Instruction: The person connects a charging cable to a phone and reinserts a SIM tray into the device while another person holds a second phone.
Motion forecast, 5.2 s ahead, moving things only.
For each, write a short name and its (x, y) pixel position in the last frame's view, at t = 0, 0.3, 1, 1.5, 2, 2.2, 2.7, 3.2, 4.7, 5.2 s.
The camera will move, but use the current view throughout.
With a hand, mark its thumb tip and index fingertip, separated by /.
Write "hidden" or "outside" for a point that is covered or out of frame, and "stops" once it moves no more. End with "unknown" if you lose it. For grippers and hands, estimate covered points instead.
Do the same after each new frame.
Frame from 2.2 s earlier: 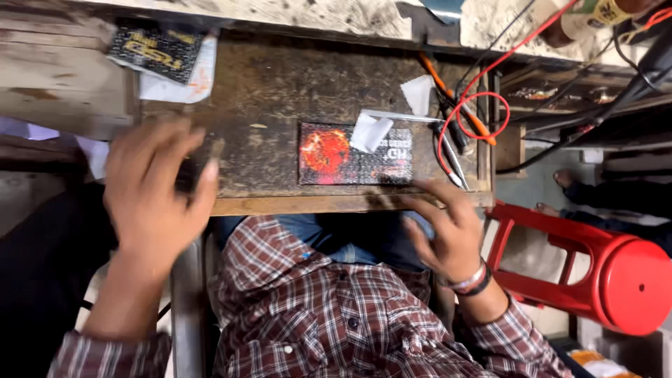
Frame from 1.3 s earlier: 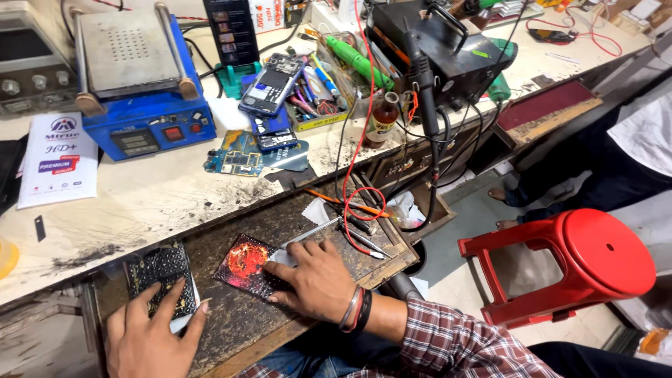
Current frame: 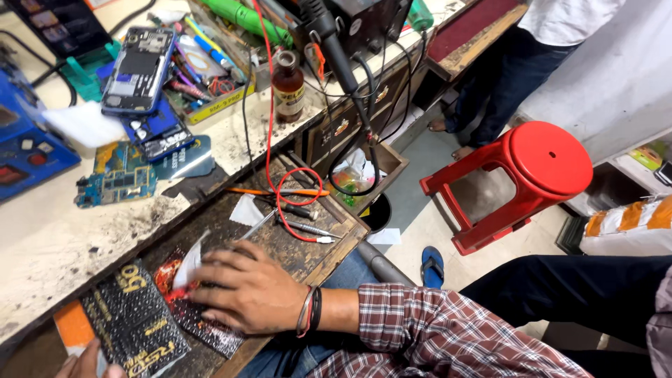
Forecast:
black packet with red fireball print: (200, 305) (190, 292) (187, 287) (175, 295) (168, 312) (168, 312) (168, 312) (177, 304) (185, 300) (190, 289)
black packet with gold lettering: (134, 320) (152, 315) (125, 324) (129, 314) (128, 327) (130, 327) (133, 328) (144, 335) (159, 349) (162, 342)
orange and white packet: (80, 334) (93, 329) (110, 352) (100, 353) (71, 367) (69, 371) (70, 370) (76, 370) outside outside
small white wipe: (190, 262) (165, 292) (165, 274) (174, 263) (186, 298) (173, 298) hidden hidden hidden hidden
left hand: (122, 353)/(98, 334) (111, 360)/(103, 346) (122, 374)/(107, 350) outside/(102, 362) (162, 365)/(146, 336) (163, 369)/(143, 338) (172, 372)/(147, 343) (168, 375)/(148, 344) (198, 317)/(167, 275) (196, 312)/(170, 275)
right hand: (206, 319)/(191, 295) (202, 319)/(188, 294) (186, 367)/(160, 332) (175, 367)/(156, 321) (182, 313)/(160, 308) (184, 299)/(162, 301) (247, 233)/(212, 217) (230, 276)/(215, 262) (215, 318)/(198, 290) (236, 281)/(223, 267)

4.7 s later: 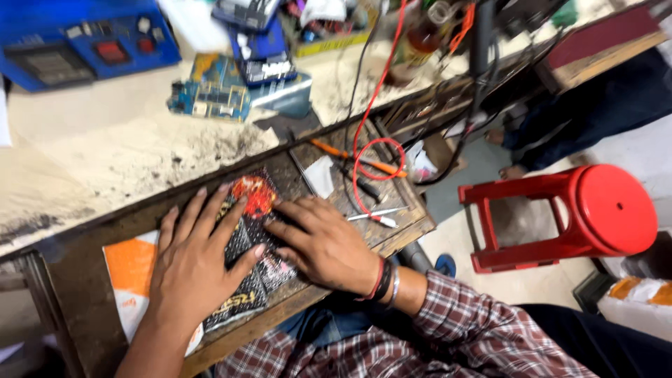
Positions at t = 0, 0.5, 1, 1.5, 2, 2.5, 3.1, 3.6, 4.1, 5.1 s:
black packet with red fireball print: (267, 229) (271, 221) (276, 224) (275, 220) (286, 223) stops
left hand: (261, 248)/(242, 198) (261, 243)/(245, 198) (258, 245)/(243, 200) (256, 237)/(238, 189) (258, 242)/(238, 193) (257, 236)/(237, 187) (259, 233)/(236, 184) (270, 248)/(252, 196) (276, 253)/(254, 204) (278, 254)/(252, 203)
right hand: (279, 256)/(270, 223) (306, 226)/(300, 209) (291, 261)/(278, 232) (294, 254)/(288, 227) (385, 200)/(333, 160) (280, 281)/(270, 239) (289, 298)/(278, 245) (503, 161)/(429, 121) (323, 212)/(320, 193) (329, 174)/(326, 167)

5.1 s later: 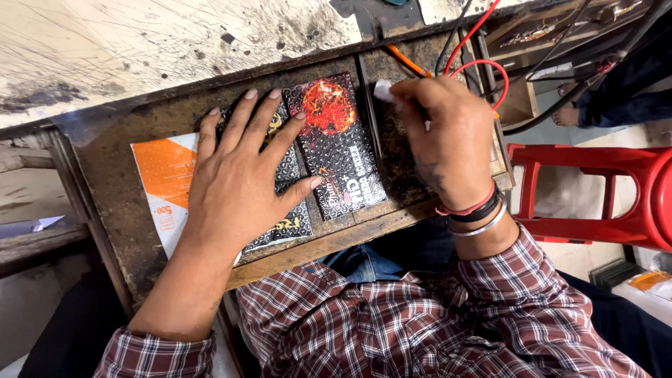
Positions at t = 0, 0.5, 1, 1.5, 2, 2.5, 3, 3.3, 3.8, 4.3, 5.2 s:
long metal tweezers: (369, 105) (364, 90) (358, 90) (374, 120) (443, 4) outside hidden hidden hidden hidden outside
small metal screwdriver: (435, 164) (435, 164) (435, 164) (435, 164) (435, 164) (435, 164) (430, 162) (423, 159) (435, 166) (448, 140) hidden
left hand: (319, 183)/(299, 117) (318, 183)/(298, 116) (316, 184)/(295, 117) (309, 188)/(292, 123) (308, 191)/(289, 128) (307, 193)/(290, 128) (310, 185)/(292, 120) (314, 184)/(295, 120) (310, 185)/(293, 120) (310, 184)/(292, 118) (305, 192)/(285, 127)
right hand: (401, 99)/(400, 90) (371, 135)/(366, 114) (389, 126)/(383, 111) (396, 152)/(393, 125) (452, 54)/(461, 31) outside (434, 181)/(439, 156) (431, 172)/(427, 150) (428, 181)/(430, 163) (439, 149)/(455, 133) unknown

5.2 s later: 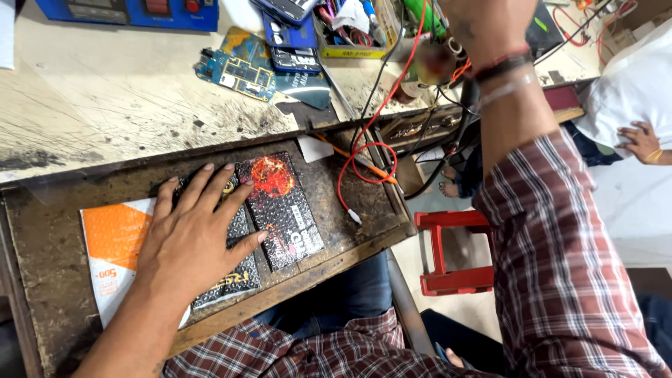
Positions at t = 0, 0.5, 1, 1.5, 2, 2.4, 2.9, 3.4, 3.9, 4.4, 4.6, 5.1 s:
small metal screwdriver: hidden hidden (333, 159) (308, 192) (294, 193) (292, 200) (289, 195) hidden hidden hidden hidden hidden
left hand: (265, 235)/(244, 182) (266, 235)/(247, 182) (267, 234)/(249, 180) (266, 236)/(246, 182) (268, 235)/(248, 180) (269, 235)/(249, 180) (269, 233)/(248, 180) (268, 234)/(250, 179) (264, 237)/(250, 178) (242, 227)/(223, 197) (233, 225)/(219, 202) (220, 237)/(197, 192)

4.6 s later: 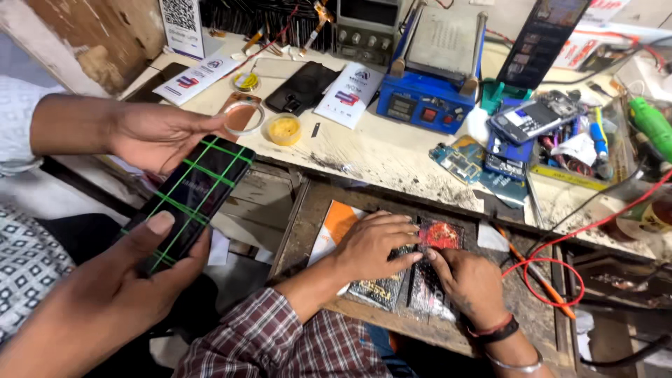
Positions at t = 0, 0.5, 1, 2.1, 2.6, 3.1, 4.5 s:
small metal screwdriver: hidden hidden hidden hidden hidden (662, 359) (490, 275)
left hand: (416, 257)/(415, 238) (425, 243)/(430, 210) outside (433, 246)/(439, 233) (435, 251)/(438, 239) (441, 242)/(444, 233) (450, 248)/(448, 246)
right hand: (430, 252)/(446, 268) (434, 252)/(449, 262) (431, 270)/(436, 262) (442, 258)/(459, 270) (443, 257)/(458, 270) (669, 312)/(658, 271) (469, 282)/(482, 263)

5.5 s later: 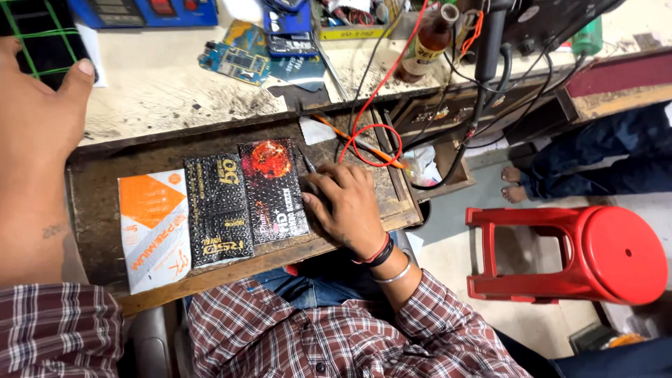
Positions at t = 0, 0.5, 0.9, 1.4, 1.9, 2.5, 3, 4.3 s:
small metal screwdriver: (309, 166) (327, 172) (327, 172) (327, 172) (327, 172) (327, 172) hidden hidden
black phone with green rubber bands: (47, 42) (68, 49) (82, 53) (98, 59) (92, 68) (206, 106) (224, 113) (221, 137)
red charging cable: (368, 142) (371, 134) (381, 130) (376, 137) (381, 139) (382, 129) (370, 135) (363, 143)
right hand: (306, 197)/(310, 177) (358, 189)/(360, 177) (363, 184)/(370, 177) (368, 185)/(375, 181) (370, 192)/(380, 187) (383, 203)/(386, 193) (330, 198)/(326, 186) (304, 178)/(311, 169)

